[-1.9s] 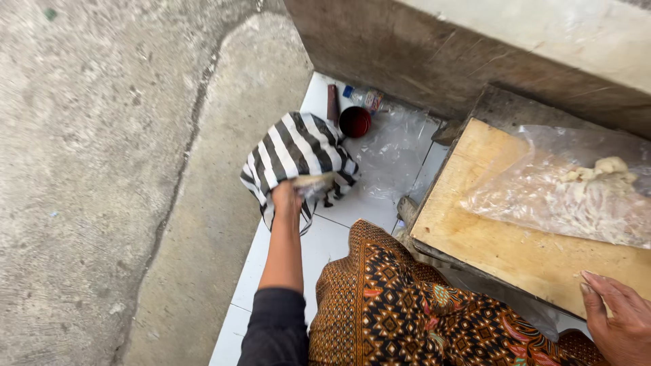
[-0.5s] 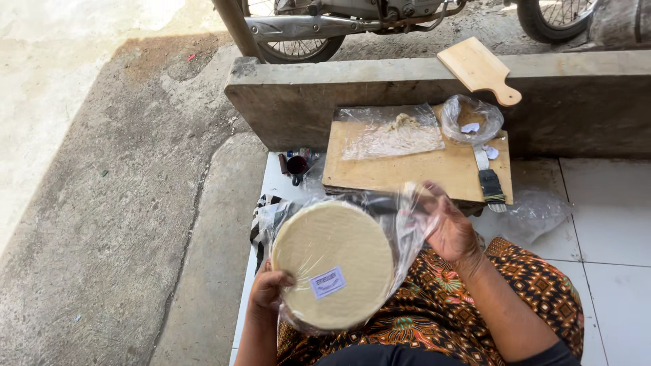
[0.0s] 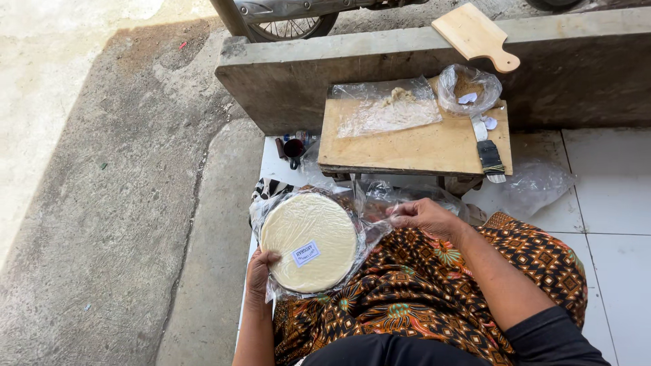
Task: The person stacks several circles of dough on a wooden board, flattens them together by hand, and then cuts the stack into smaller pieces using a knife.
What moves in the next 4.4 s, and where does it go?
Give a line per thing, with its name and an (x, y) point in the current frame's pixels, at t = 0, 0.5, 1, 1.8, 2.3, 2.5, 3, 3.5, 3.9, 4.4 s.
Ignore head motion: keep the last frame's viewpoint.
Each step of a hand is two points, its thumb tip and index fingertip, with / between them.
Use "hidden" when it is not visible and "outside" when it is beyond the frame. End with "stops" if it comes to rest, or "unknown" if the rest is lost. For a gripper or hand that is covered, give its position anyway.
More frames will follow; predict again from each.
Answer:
stack of round dough wrappers: (308, 242) (301, 239) (295, 235) (351, 222) (345, 223) (344, 212) (342, 220) (351, 228) (367, 207) (397, 201)
clear plastic wrapper packaging bag: (321, 240) (323, 230) (316, 226) (355, 224) (357, 223) (361, 214) (378, 230) (383, 231) (338, 210) (309, 252)
small white printed paper label: (305, 253) (297, 249) (294, 245) (316, 236) (332, 230) (339, 227) (344, 234) (348, 240) (348, 235) (374, 227)
left hand: (274, 258)/(275, 247) (269, 253)/(270, 239) (364, 226)/(353, 237) (352, 216)/(350, 228) (365, 232)/(357, 241) (373, 239)/(361, 247) (381, 253)/(371, 235) (297, 194)/(303, 198) (262, 213)/(267, 215) (233, 270)/(230, 273)
right hand: (396, 219)/(389, 213) (393, 210)/(393, 212) (384, 221)/(390, 214) (432, 213)/(424, 184) (384, 233)/(385, 232) (386, 228)/(395, 196) (387, 232)/(390, 208) (401, 234)/(399, 217) (413, 208)/(413, 194) (431, 197)/(430, 185)

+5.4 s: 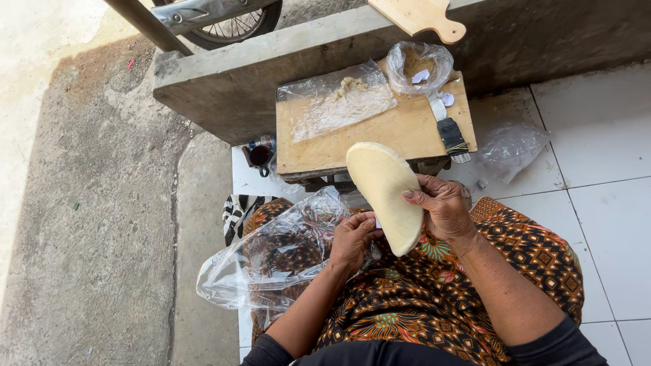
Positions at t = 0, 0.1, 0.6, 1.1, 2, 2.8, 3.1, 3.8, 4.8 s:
stack of round dough wrappers: (387, 195) (391, 188) (437, 157) (443, 145) (542, 104) outside outside (639, 98) (292, 228)
clear plastic wrapper packaging bag: (277, 254) (277, 254) (277, 254) (277, 254) (277, 254) (491, 93) (511, 99) (479, 192) (479, 192)
small white printed paper label: (377, 222) (381, 215) (409, 187) (419, 171) (447, 106) stops
left hand: (371, 217)/(377, 215) (374, 213)/(380, 214) (392, 184)/(392, 188) (414, 183)/(414, 186) (389, 137)/(382, 129) (437, 92)/(437, 83) (462, 103)/(456, 98) (377, 145)/(374, 137) (253, 246)/(293, 233)
right hand: (408, 195)/(404, 179) (412, 190)/(409, 174) (466, 158)/(466, 142) (472, 150)/(475, 134) (570, 114)/(581, 102) outside outside (638, 116)/outside (286, 279)/(284, 259)

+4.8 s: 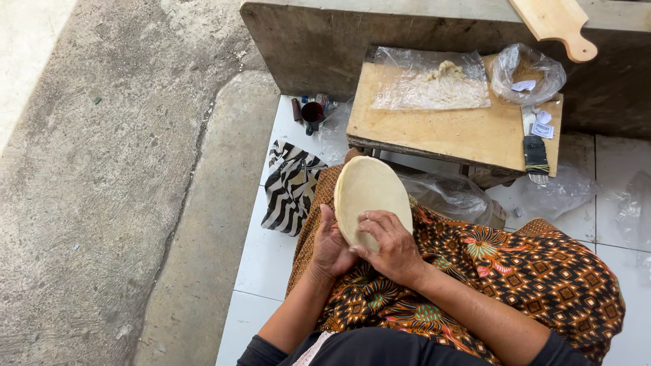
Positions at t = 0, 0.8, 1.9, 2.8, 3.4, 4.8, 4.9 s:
stack of round dough wrappers: (372, 201) (381, 202) (383, 211) (381, 216) (369, 214) (328, 231) (328, 230)
single thin round dough wrapper: hidden hidden hidden (377, 217) (385, 214) (517, 126) (523, 130)
left hand: (319, 207)/(365, 206) (345, 212)/(382, 210) (354, 223)/(364, 216) (359, 225)/(361, 218) (328, 222)/(331, 215) (291, 202)/(273, 200) (299, 153)/(280, 131)
right hand: (354, 251)/(360, 230) (363, 227)/(368, 220) (364, 230)/(363, 226) (374, 220)/(374, 221) (408, 203)/(408, 203) (544, 122)/(547, 121) (554, 122)/(556, 122)

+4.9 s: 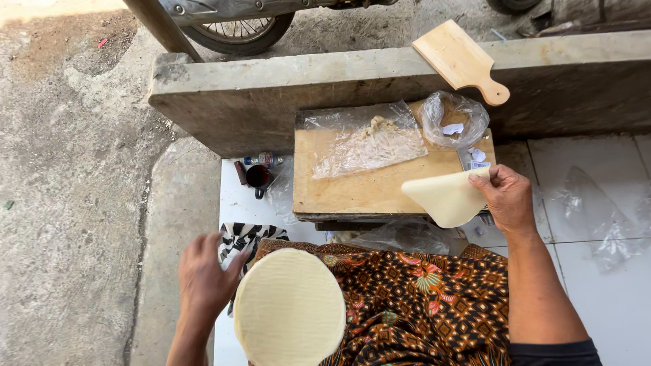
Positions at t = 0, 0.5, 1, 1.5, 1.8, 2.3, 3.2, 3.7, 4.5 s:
stack of round dough wrappers: (290, 307) (290, 307) (290, 307) (290, 307) (290, 307) (299, 285) (303, 281) stops
floury plastic sheet with dough scraps: (366, 139) (370, 148) (362, 121) (347, 111) stops
single thin round dough wrapper: (448, 196) (469, 146) (447, 142) (409, 150) (394, 168) (339, 227) stops
left hand: (243, 255)/(218, 235) (341, 121)/(339, 124) (346, 107)/(349, 106) (322, 131)/(318, 118) (229, 262)/(220, 255) (237, 314)/(253, 300) (259, 326)/(263, 309) (270, 331)/(263, 312) (280, 331)/(265, 312)
right hand: (474, 178)/(475, 177) (482, 182)/(483, 180) (452, 184)/(458, 184) (393, 195)/(388, 187) (384, 211)/(381, 201) (290, 335)/(291, 313) (288, 336)/(284, 329) (289, 335)/(286, 329) (282, 331)/(289, 321)

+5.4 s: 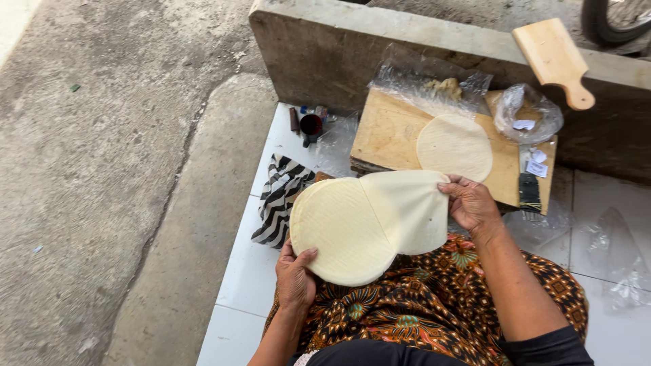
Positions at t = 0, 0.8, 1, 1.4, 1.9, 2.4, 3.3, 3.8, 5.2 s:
stack of round dough wrappers: (343, 232) (333, 235) (333, 238) (338, 232) (347, 224) (349, 222) (352, 222) (354, 223) (344, 232)
single thin round dough wrapper: (407, 208) (462, 143) stops
single thin round dough wrapper: hidden hidden hidden hidden hidden hidden hidden (355, 223) (394, 204)
left hand: (315, 249)/(303, 232) (314, 251)/(303, 236) (315, 252)/(305, 237) (321, 250)/(310, 232) (319, 246)/(323, 230) (316, 242)/(322, 230) (322, 243)/(332, 248) (328, 247)/(334, 246) (313, 242)/(304, 231)
right hand: (442, 186)/(439, 176) (445, 168)/(442, 162) (445, 167)/(441, 160) (425, 168)/(430, 162) (337, 254)/(343, 244) (338, 254)/(339, 244) (334, 253)/(343, 245) (340, 243)/(345, 241) (428, 171)/(427, 172)

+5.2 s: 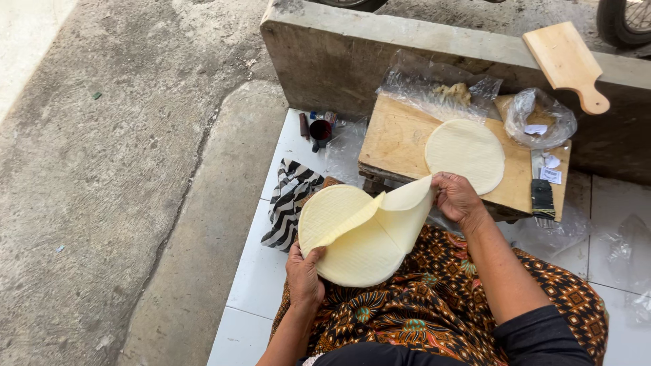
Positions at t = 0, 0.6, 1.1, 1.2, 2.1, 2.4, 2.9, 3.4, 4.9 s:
stack of round dough wrappers: (351, 237) (344, 238) (345, 234) (345, 234) (345, 235) (346, 235) (358, 220) stops
single thin round dough wrapper: (400, 210) (525, 107) (464, 149) (464, 150) (467, 149) (465, 152) (468, 145) stops
left hand: (320, 246)/(311, 235) (321, 249)/(310, 237) (323, 246)/(313, 234) (323, 245)/(314, 233) (323, 246)/(313, 235) (324, 246)/(315, 235) (321, 237)/(328, 223) (325, 235)/(332, 233) (343, 239)/(338, 228)
right hand: (434, 178)/(434, 180) (486, 119)/(495, 118) (451, 181)/(450, 174) (454, 174)/(456, 169) (456, 182)/(450, 171) (450, 189)/(446, 177) (358, 255)/(363, 233) (344, 251)/(351, 232) (355, 246)/(349, 240)

